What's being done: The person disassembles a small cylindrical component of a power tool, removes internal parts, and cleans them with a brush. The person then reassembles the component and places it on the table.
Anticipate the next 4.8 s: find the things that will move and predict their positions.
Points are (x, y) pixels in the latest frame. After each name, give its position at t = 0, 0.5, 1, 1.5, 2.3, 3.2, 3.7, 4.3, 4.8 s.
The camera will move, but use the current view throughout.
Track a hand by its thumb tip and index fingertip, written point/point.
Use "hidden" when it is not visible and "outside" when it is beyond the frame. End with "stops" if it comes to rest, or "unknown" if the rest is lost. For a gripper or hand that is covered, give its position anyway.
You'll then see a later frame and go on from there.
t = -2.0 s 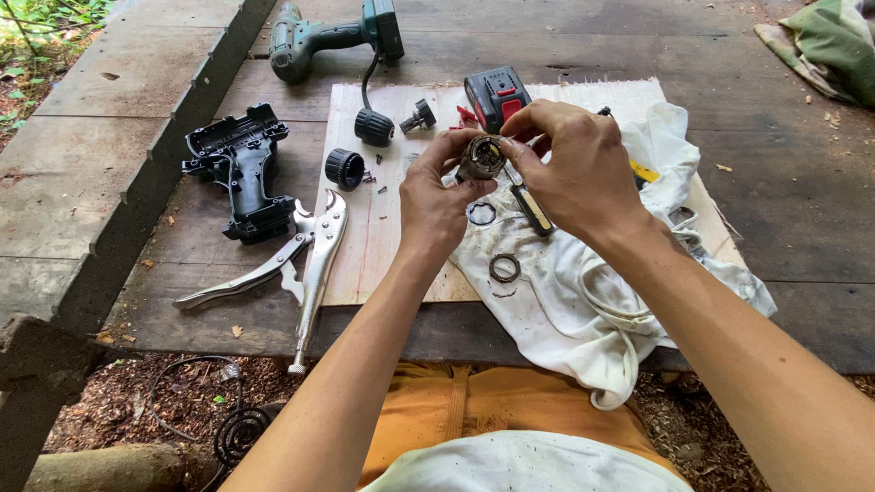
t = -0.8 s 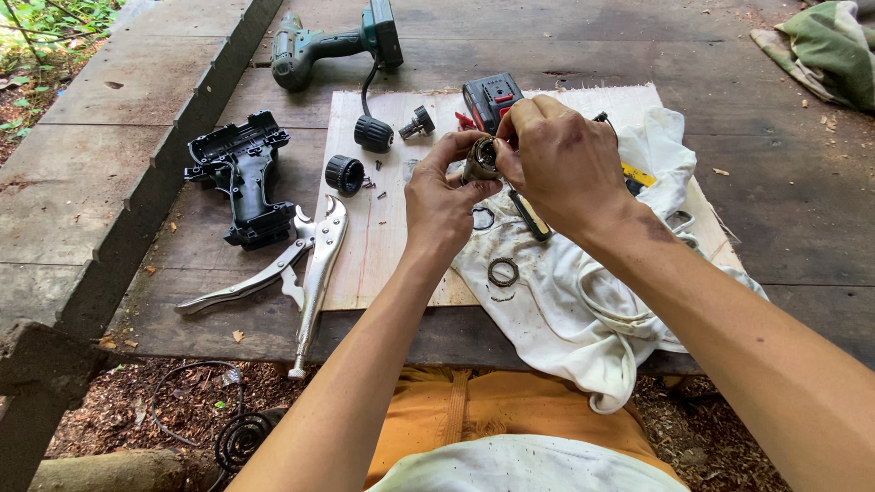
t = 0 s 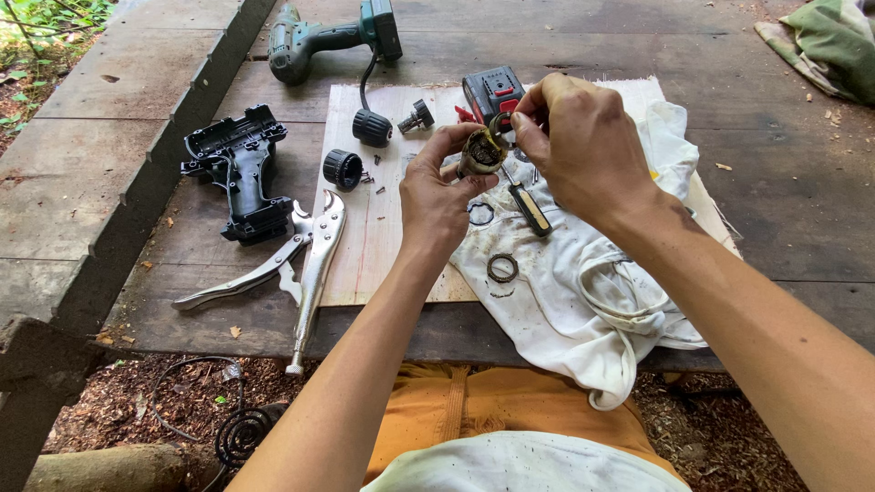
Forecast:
thick metal ring gear: (503, 130) (489, 147) (490, 146) (486, 145) (492, 145) (485, 147) (475, 143) (482, 143) (485, 144)
left hand: (499, 181)/(482, 132) (506, 182)/(489, 132) (508, 180)/(490, 132) (500, 176)/(485, 130) (497, 173)/(485, 127) (502, 179)/(486, 132) (490, 176)/(472, 131) (463, 141)/(483, 126) (469, 141)/(483, 127)
right hand: (519, 118)/(531, 113) (499, 137)/(515, 126) (499, 132)/(513, 123) (488, 156)/(501, 131) (486, 158)/(500, 132) (496, 160)/(500, 129) (505, 139)/(502, 124) (498, 138)/(491, 135) (502, 141)/(492, 137)

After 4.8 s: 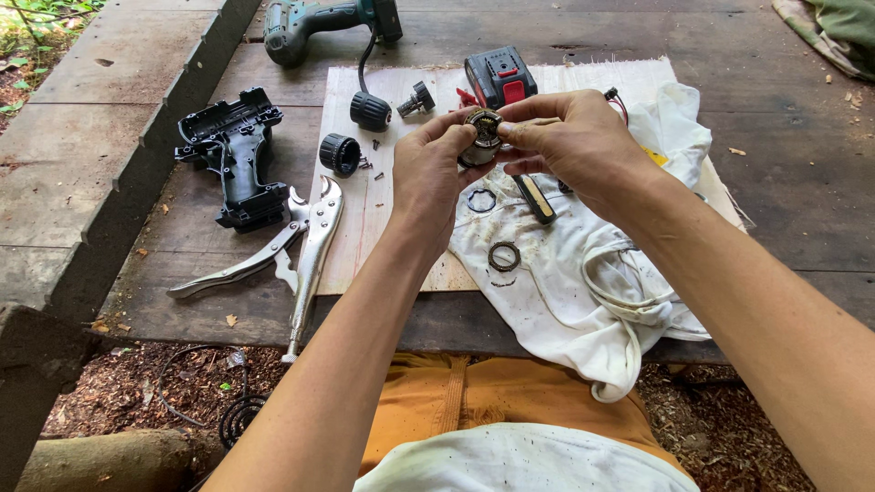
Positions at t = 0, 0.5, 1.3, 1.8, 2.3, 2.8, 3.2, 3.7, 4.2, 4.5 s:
left hand: (469, 126)/(484, 111) (467, 128)/(480, 112) (466, 131)/(478, 113) (465, 137)/(480, 117) stops
right hand: (503, 125)/(494, 122) (507, 131)/(508, 118) (494, 131)/(498, 127) (501, 125)/(499, 111) (484, 145)/(496, 113) (480, 139)/(492, 114) (488, 143)/(495, 119) (486, 150)/(497, 116) (497, 138)/(489, 107) (486, 143)/(493, 107)

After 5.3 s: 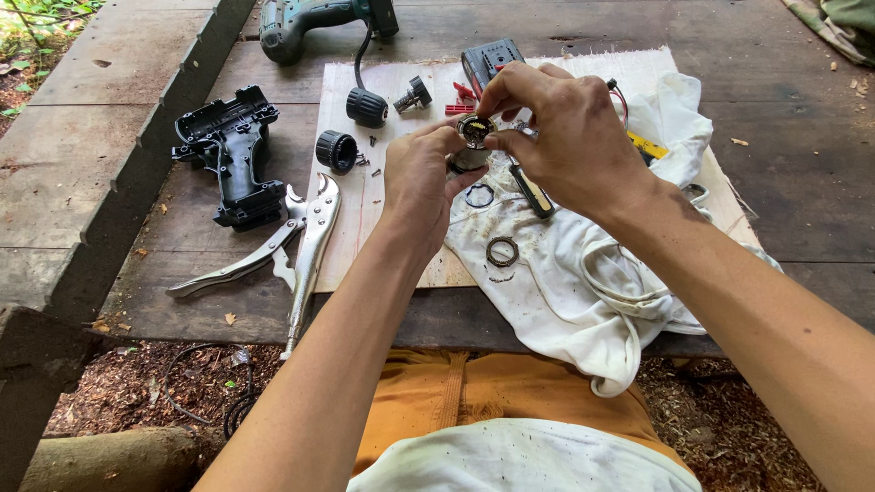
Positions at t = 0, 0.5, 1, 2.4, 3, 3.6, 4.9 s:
left hand: (458, 137)/(476, 126) (461, 131)/(479, 115) (463, 135)/(483, 132) (470, 125)/(483, 114) (477, 134)/(482, 118) (478, 133)/(487, 118) (457, 133)/(474, 126)
right hand: (491, 136)/(492, 107) (496, 117)/(497, 116) (498, 122)/(497, 128) (502, 118)/(497, 126) (505, 130)/(513, 128) (506, 119)/(519, 125) (476, 144)/(488, 133)

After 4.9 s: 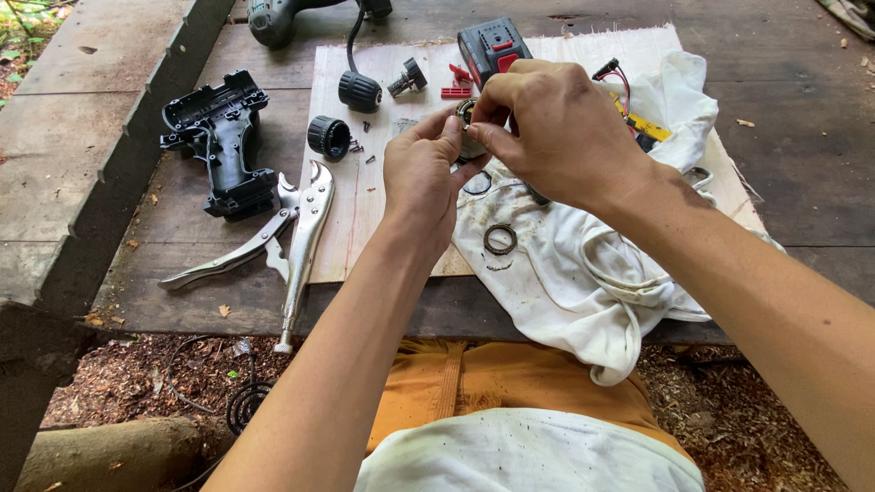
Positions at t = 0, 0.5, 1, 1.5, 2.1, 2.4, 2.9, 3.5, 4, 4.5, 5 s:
thick metal ring gear: (472, 113) (476, 109) (514, 59) (508, 86) (484, 113) (484, 112) (482, 114) (483, 119) (485, 122) (515, 116) (503, 192)
left hand: (454, 117)/(472, 110) (454, 120)/(472, 111) (449, 116)/(466, 105) (451, 117)/(469, 105) (457, 116)/(475, 104) (461, 111)/(482, 101) (455, 116)/(479, 103) (463, 123)/(483, 108) (466, 126)/(484, 109) (437, 127)/(452, 114) (434, 133)/(448, 115)
right hand: (473, 128)/(485, 117) (479, 113)/(493, 105) (545, 46)/(509, 69) (525, 74)/(518, 84) (495, 88)/(497, 81) (491, 90)/(495, 82) (482, 91)/(488, 82) (495, 106)/(508, 95) (494, 106)/(507, 88) (531, 104)/(536, 106) (507, 173)/(518, 170)

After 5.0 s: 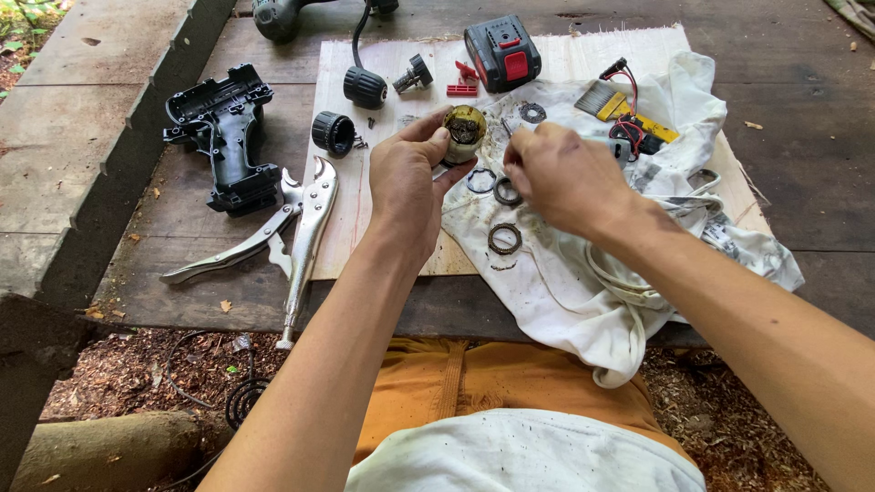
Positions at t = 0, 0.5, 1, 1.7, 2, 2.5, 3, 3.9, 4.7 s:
cylindrical gearbox housing: (462, 134) (473, 135) (471, 137) (482, 138) (464, 136) (464, 137) (470, 136) (465, 133) (483, 129)
left hand: (439, 131)/(453, 113) (458, 128)/(472, 111) (457, 129)/(473, 113) (474, 130)/(487, 116) (446, 129)/(458, 116) (444, 132)/(456, 115) (461, 128)/(473, 110) (448, 129)/(457, 110) (478, 127)/(475, 99)
right hand: (511, 173)/(523, 169) (489, 132)/(492, 114) (490, 128)/(507, 109) (505, 139)/(520, 111) (525, 150)/(542, 137) (516, 222)/(525, 208) (486, 128)/(493, 116) (529, 214)/(531, 199) (488, 136)/(512, 132)

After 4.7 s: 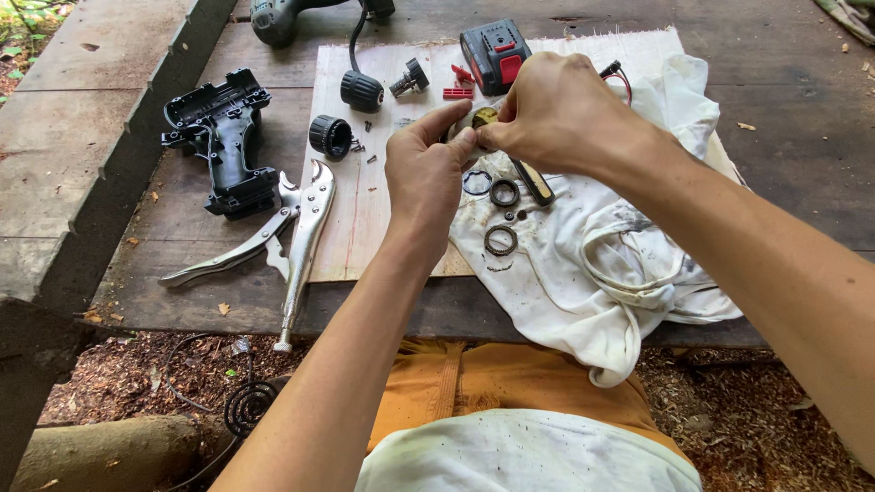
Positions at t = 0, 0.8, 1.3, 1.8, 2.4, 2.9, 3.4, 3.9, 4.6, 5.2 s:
cylindrical gearbox housing: (479, 131) (462, 133) (467, 133) (477, 122) (480, 115) (481, 115) (484, 112) (482, 118) (477, 122) (473, 119)
thick metal ring gear: (505, 193) (505, 193) (501, 184) (507, 58) (485, 101) (483, 103) (486, 106) (483, 114) (479, 118) (473, 116)
left hand: (474, 129)/(471, 101) (444, 130)/(452, 111) (446, 131)/(458, 113) (455, 119)/(471, 95) (462, 110)/(479, 85) (471, 109)/(480, 87) (468, 106)/(480, 85) (478, 104)/(481, 89) (463, 123)/(474, 97) (459, 120)/(469, 94)
right hand: (484, 138)/(507, 134) (531, 183)/(538, 180) (504, 192)/(516, 184) (518, 81)/(533, 71) (492, 110)/(508, 96) (493, 112)/(502, 105) (506, 102)/(510, 101) (500, 102)/(509, 106) (509, 98)/(514, 95) (528, 99)/(528, 96)

